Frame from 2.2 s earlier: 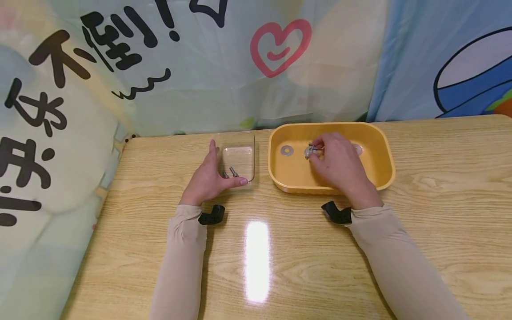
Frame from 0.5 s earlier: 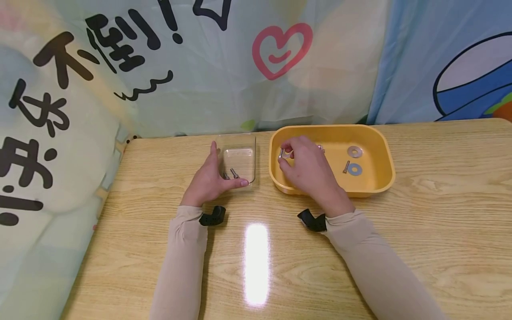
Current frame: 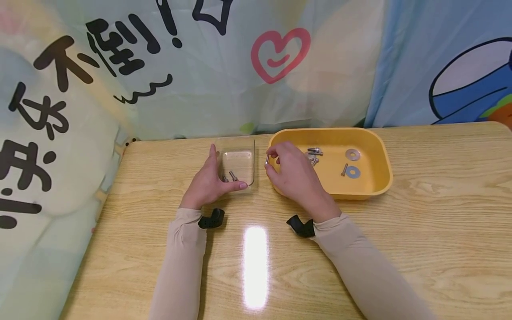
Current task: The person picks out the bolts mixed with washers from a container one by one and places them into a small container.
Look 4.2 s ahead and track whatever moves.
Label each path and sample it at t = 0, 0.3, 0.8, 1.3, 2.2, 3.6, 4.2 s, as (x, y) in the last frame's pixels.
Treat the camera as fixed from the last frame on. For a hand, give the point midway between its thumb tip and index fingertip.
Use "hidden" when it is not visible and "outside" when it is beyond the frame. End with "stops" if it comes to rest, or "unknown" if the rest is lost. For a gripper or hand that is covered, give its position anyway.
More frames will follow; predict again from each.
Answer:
small silver bolt: (266, 160) (261, 162) (252, 164) (248, 168) (247, 170) (246, 176) (246, 176)
right hand: (283, 160) (277, 162) (268, 165) (265, 169) (265, 170) (269, 167) (274, 161)

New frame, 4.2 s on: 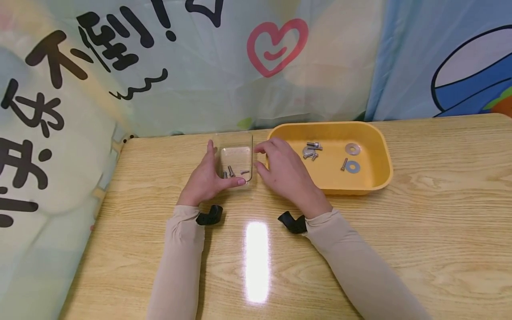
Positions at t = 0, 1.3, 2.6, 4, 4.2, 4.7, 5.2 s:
right hand: (272, 157) (282, 155) (306, 152) (323, 154) (324, 155) (325, 160) (325, 160)

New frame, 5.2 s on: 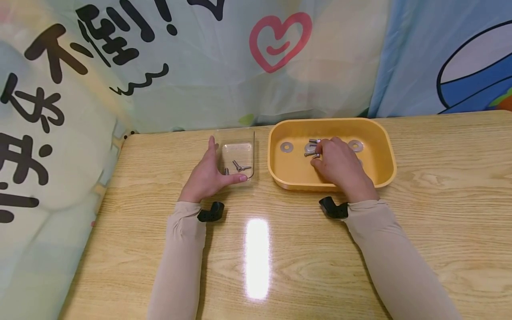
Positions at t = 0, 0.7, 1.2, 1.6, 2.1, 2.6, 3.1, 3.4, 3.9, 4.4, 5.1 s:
small silver bolt: (316, 156) (311, 159) (310, 157) (310, 154) (310, 151) (309, 148) (306, 147) (304, 147) (299, 147) (293, 149) (286, 152)
right hand: (327, 158) (328, 159) (328, 158) (329, 155) (327, 152) (325, 150) (321, 149) (319, 148) (315, 149) (309, 151) (301, 153)

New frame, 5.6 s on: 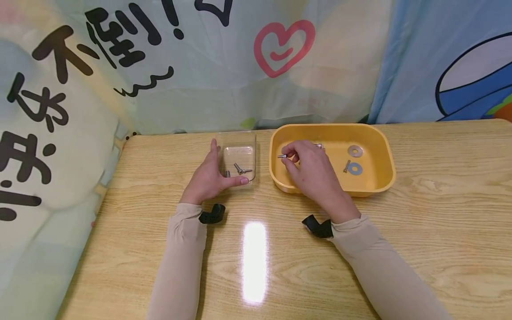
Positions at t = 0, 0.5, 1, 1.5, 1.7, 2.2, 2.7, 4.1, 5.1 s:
small silver bolt: (282, 156) (274, 159) (267, 160) (258, 162) (254, 163) (251, 166) (251, 168) (227, 172) (227, 172)
right hand: (298, 157) (290, 161) (284, 161) (276, 163) (273, 164) (270, 166) (270, 168) (272, 167) (297, 153)

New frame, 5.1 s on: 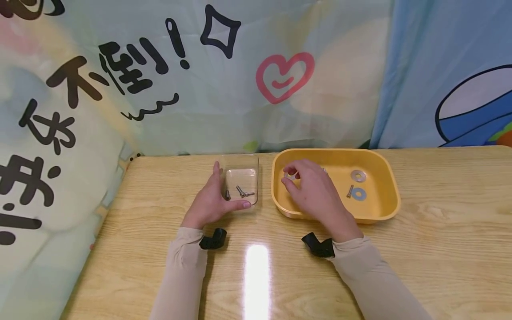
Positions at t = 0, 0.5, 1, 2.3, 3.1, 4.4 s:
right hand: (298, 175) (309, 172) (314, 177) (322, 182) (323, 185) (322, 181)

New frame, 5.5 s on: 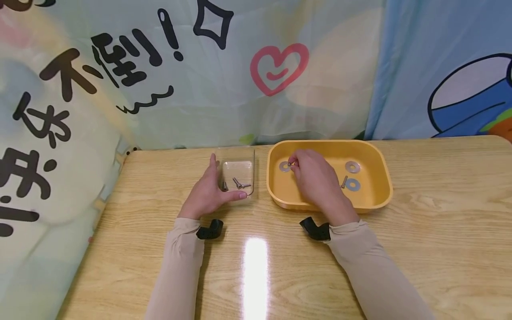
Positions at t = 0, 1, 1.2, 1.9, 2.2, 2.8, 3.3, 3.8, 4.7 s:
small silver bolt: (290, 165) (265, 172) (259, 174) (248, 179) (245, 180) (242, 183) (242, 184) (242, 185) (226, 190)
right hand: (306, 165) (281, 172) (275, 173) (265, 178) (262, 178) stops

